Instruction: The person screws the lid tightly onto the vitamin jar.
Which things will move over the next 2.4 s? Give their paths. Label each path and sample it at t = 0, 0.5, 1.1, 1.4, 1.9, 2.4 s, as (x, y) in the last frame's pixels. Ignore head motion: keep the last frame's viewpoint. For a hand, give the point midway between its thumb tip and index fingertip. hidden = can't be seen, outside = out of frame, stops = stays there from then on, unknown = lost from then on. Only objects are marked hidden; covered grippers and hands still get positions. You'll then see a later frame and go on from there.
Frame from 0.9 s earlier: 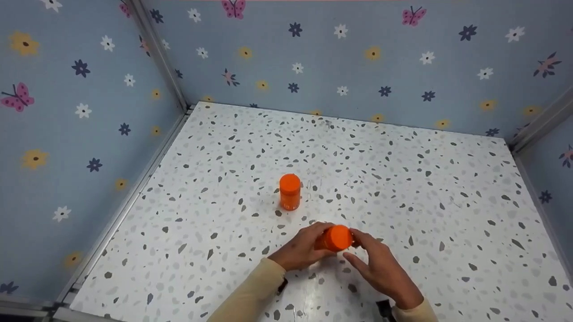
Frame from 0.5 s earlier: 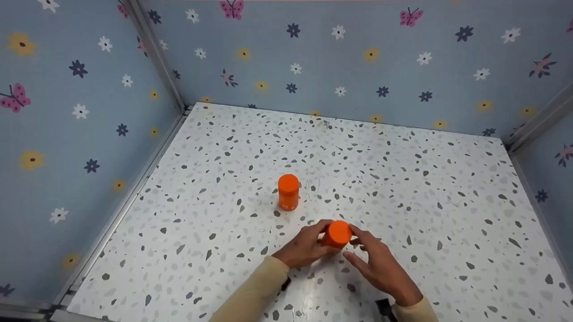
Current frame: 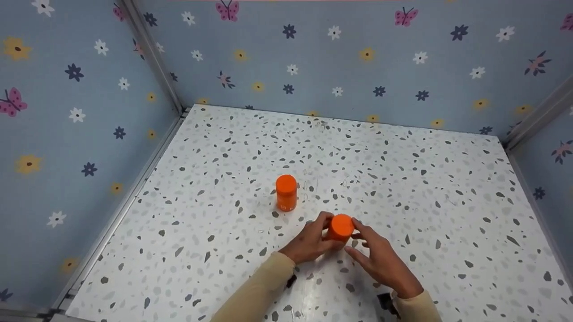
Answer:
orange vitamin jar with lid: (340, 229) (344, 222) (347, 212) (349, 206) (351, 202) (353, 201)
left hand: (333, 226) (338, 218) (340, 208) (342, 203) (344, 198) (345, 197)
right hand: (341, 229) (346, 221) (347, 212) (349, 208) (351, 203) (352, 201)

